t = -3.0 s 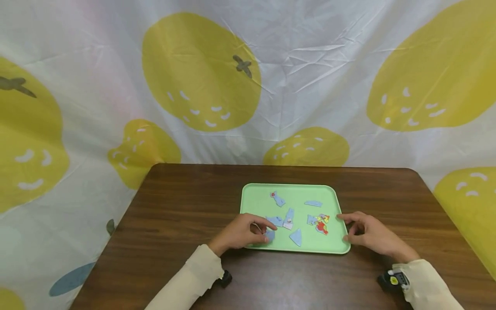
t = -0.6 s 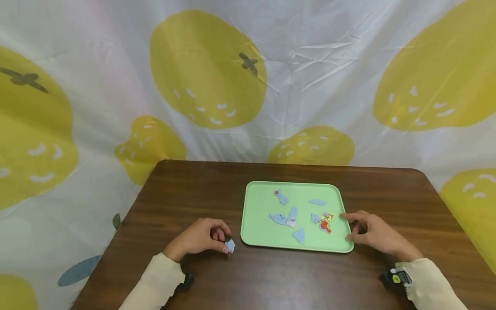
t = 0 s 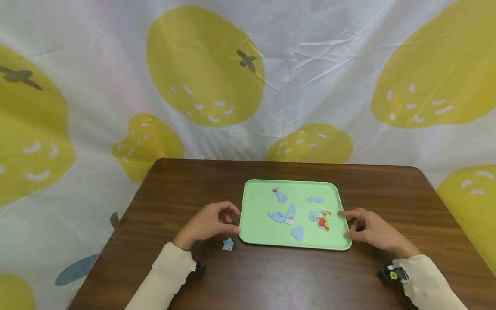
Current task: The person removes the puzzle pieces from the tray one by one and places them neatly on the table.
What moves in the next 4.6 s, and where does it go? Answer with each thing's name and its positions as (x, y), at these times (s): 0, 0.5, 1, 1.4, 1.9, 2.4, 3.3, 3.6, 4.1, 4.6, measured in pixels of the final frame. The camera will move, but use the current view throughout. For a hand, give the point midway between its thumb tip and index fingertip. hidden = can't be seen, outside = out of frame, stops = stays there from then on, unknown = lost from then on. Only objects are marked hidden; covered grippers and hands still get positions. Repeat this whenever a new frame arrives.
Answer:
curved pointed blue puzzle piece: (277, 217) (277, 217) (277, 217) (277, 217) (278, 216) (278, 219) (270, 221) (263, 221) (251, 223) (235, 225)
left hand: (243, 219) (260, 212) (275, 209) (284, 210) (284, 213) (282, 213) (273, 213) (266, 211) (255, 213) (240, 215)

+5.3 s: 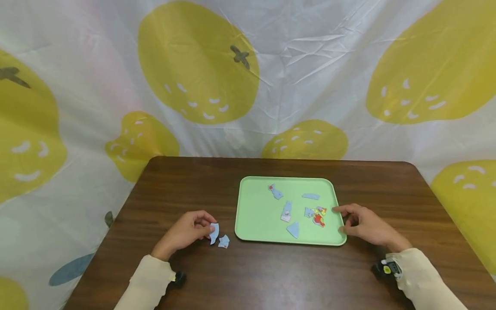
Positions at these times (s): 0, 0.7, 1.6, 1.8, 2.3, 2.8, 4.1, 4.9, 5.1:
left hand: (220, 222) (216, 228) (215, 217) (218, 212) (228, 201) (243, 190) (280, 185) stops

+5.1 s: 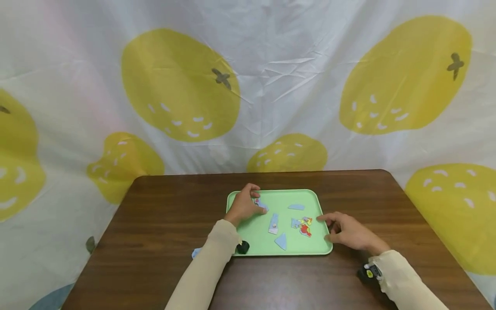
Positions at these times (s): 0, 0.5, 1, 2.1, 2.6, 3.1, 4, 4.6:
blue puzzle piece with red flower: (261, 206) (262, 204) (263, 201) (249, 203) (239, 206) (223, 212) (194, 236) (183, 253)
left hand: (266, 197) (266, 194) (266, 199) (252, 194) (243, 198) (229, 204) (202, 225) (192, 241)

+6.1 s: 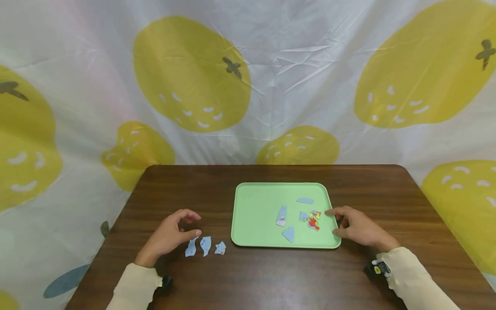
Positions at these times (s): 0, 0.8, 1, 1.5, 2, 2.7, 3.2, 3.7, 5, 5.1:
left hand: (206, 221) (232, 211) (240, 210) (256, 205) (270, 201) (286, 207) (287, 209) (285, 201) (284, 210) (283, 210)

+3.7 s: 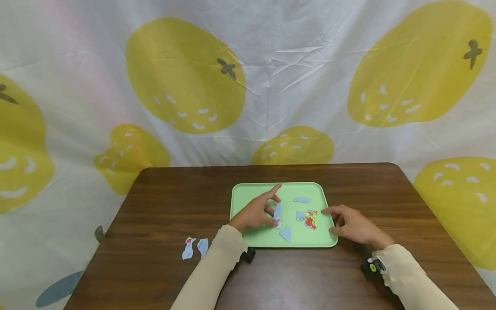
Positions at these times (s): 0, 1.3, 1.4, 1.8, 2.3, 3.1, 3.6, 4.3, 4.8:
long blue puzzle piece with pink end: (277, 216) (278, 214) (277, 215) (267, 217) (258, 217) (236, 217) (213, 217) (186, 228) (174, 243)
left hand: (281, 200) (281, 209) (279, 209) (272, 209) (263, 209) (242, 209) (219, 209) (195, 219) (184, 233)

